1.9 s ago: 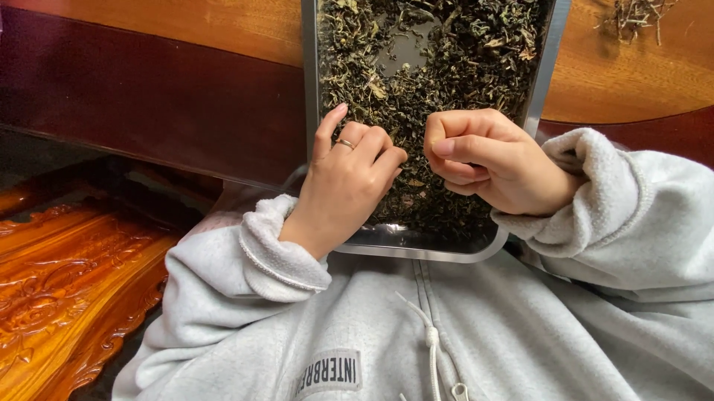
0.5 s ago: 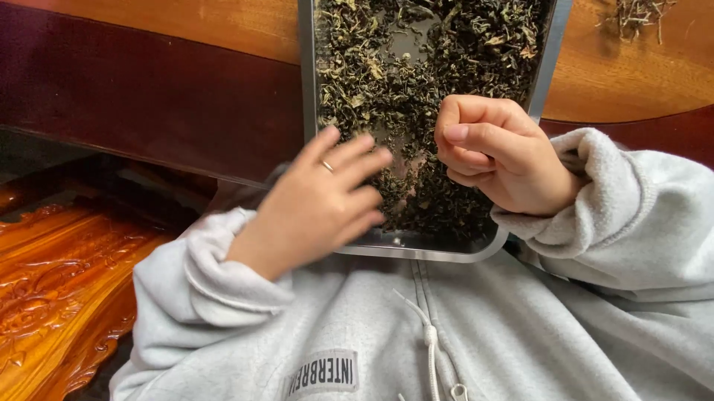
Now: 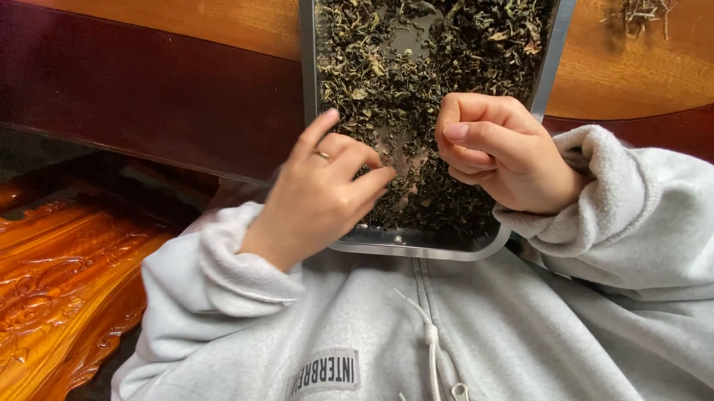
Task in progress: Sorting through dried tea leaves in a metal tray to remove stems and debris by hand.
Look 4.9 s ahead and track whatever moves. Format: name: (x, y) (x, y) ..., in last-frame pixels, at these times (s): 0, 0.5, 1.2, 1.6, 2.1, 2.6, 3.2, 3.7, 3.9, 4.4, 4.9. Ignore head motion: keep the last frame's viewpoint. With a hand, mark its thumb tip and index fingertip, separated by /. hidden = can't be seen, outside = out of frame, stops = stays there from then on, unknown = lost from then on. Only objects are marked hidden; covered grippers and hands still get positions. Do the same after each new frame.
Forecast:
left hand: (385, 178)/(387, 173) (399, 191)/(396, 173) (430, 151)/(426, 163) (418, 147)/(405, 166) (421, 151)/(416, 169) (398, 143)/(389, 150) (411, 150)/(389, 150) (415, 168)/(416, 172) (411, 165)/(409, 171) (386, 139)/(394, 152) (382, 139)/(380, 154)
right hand: (446, 127)/(465, 150) (446, 127)/(464, 150) (455, 120)/(473, 146) (449, 123)/(467, 146) (446, 125)/(464, 149) (428, 145)/(436, 150) (438, 139)/(454, 137) (460, 127)/(472, 152) (454, 132)/(467, 154) (448, 136)/(464, 154) (446, 133)/(465, 153)

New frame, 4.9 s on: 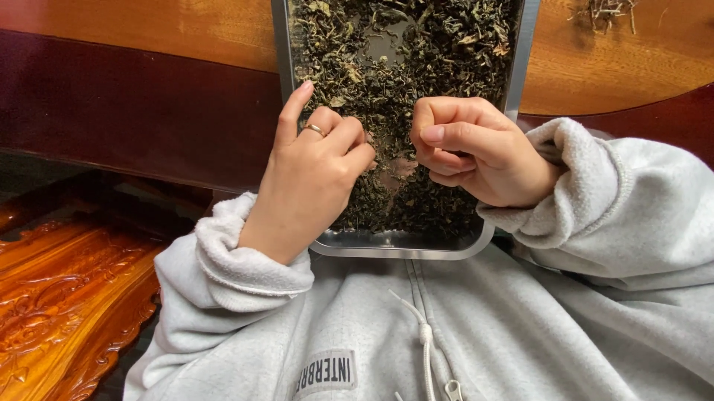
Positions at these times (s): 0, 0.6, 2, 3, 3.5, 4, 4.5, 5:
left hand: (365, 142)/(363, 156) (408, 168)/(420, 170) (404, 157)/(403, 169) (412, 156)/(396, 168) (399, 148)/(395, 151) (374, 137)/(378, 125) (361, 128)/(361, 125) (369, 116)/(367, 103)
right hand: (423, 132)/(443, 151) (429, 122)/(447, 144) (427, 124)/(446, 144) (427, 122)/(446, 145) (416, 129)/(433, 152) (438, 116)/(458, 139) (438, 111)/(455, 136) (497, 68)/(508, 115)

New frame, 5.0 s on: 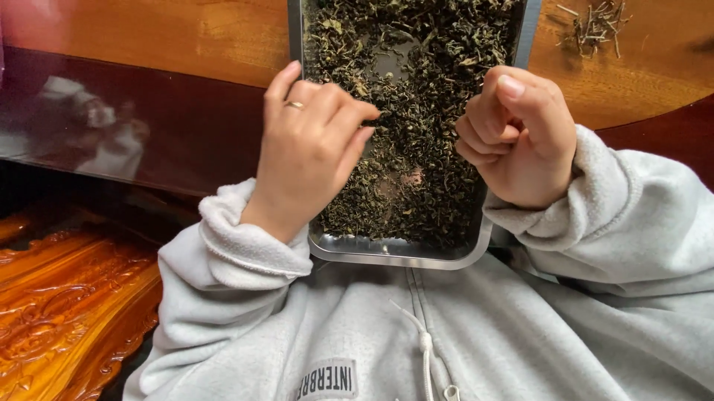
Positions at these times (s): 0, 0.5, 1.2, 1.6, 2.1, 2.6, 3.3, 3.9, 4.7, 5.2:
left hand: (376, 125)/(375, 113) (390, 131)/(384, 128) (395, 191)/(397, 187) (400, 188)/(402, 185) (399, 182)/(404, 170) (401, 181)/(401, 160) (394, 158)/(405, 143) (377, 148)/(381, 147) (400, 177)/(416, 178) (408, 175)/(405, 173)
right hand: (498, 85)/(507, 128) (469, 93)/(494, 132) (406, 186)/(406, 175) (406, 187)/(424, 192) (458, 151)/(456, 163) (411, 176)/(415, 174) (490, 115)/(494, 132) (467, 106)/(481, 135) (456, 107)/(472, 136) (448, 117)/(468, 143)

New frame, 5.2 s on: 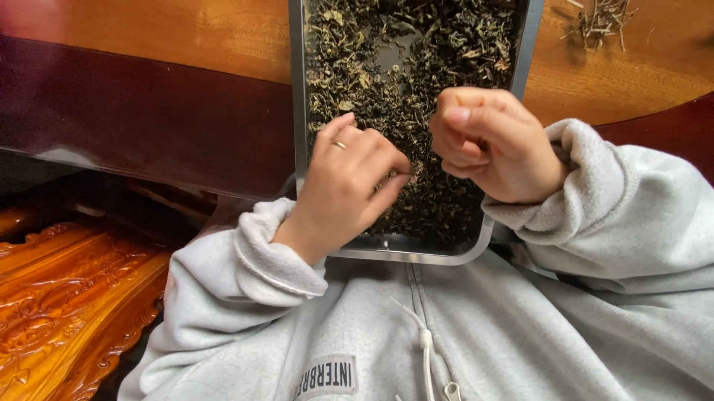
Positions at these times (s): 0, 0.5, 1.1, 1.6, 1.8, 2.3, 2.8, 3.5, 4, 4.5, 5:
left hand: (407, 173)/(404, 172) (413, 179)/(401, 181) (396, 166)/(400, 179) (409, 163)/(411, 165) (418, 170)/(420, 167) (413, 162)/(404, 167) (420, 157)/(416, 161) (389, 167)/(380, 170) (407, 173)/(390, 173) (349, 173)/(348, 171) (322, 165)/(340, 175)
right hand: (448, 115)/(468, 141) (409, 182)/(420, 204) (452, 127)/(479, 154) (450, 115)/(471, 147) (449, 119)/(466, 151) (445, 122)/(471, 150) (445, 120)/(474, 148) (426, 131)/(455, 153) (409, 160)/(429, 183) (459, 171)/(462, 195) (441, 152)/(470, 167)

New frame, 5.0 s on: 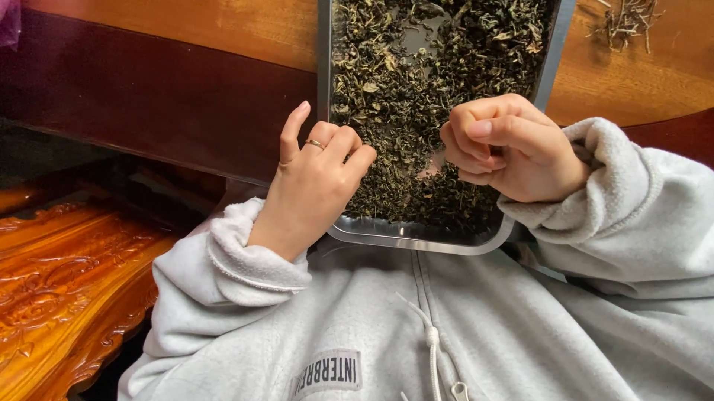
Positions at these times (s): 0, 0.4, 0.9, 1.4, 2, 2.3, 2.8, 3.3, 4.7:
short thin tea stem: hidden hidden hidden (407, 189) (426, 175) hidden hidden hidden hidden
left hand: (341, 151)/(360, 162) (343, 153)/(353, 168) (369, 166)/(365, 170) (403, 193)/(396, 193) (414, 181)/(401, 184) (425, 185)/(424, 178) (460, 193)/(460, 201) (420, 151)/(416, 147) (436, 214)/(479, 201)
right hand: (471, 132)/(499, 150) (466, 128)/(494, 149) (450, 129)/(480, 156) (415, 194)/(418, 209) (432, 161)/(440, 176) (504, 119)/(507, 152) (473, 111)/(509, 146) (453, 118)/(470, 161) (547, 58)/(527, 40)

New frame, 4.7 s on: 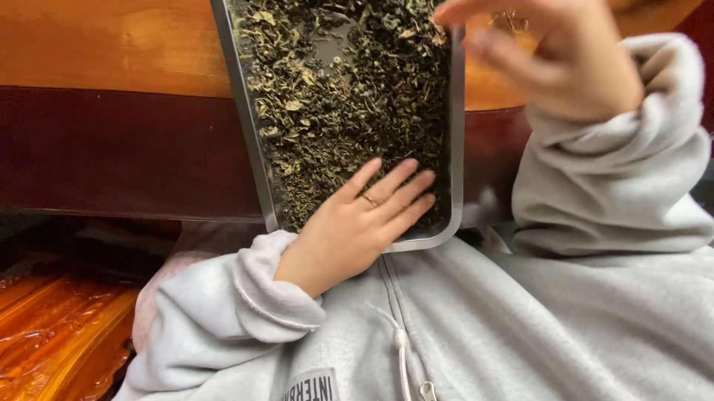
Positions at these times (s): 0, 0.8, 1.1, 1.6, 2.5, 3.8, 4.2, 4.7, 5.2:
left hand: (391, 213)/(428, 193) (332, 211)/(331, 192) (352, 215)/(356, 179) (362, 204)/(370, 189) (355, 195)/(362, 176) (299, 148)/(301, 128) (303, 152)/(304, 133) (310, 163)/(307, 159) (307, 160)/(293, 160)
right hand: (453, 47)/(433, 32) (377, 115)/(364, 105) (357, 151)/(359, 145) (394, 175)/(385, 166) (388, 155)/(386, 147) (321, 140)/(314, 125) (325, 137)/(311, 125) (325, 125)/(330, 119) (343, 131)/(346, 138)

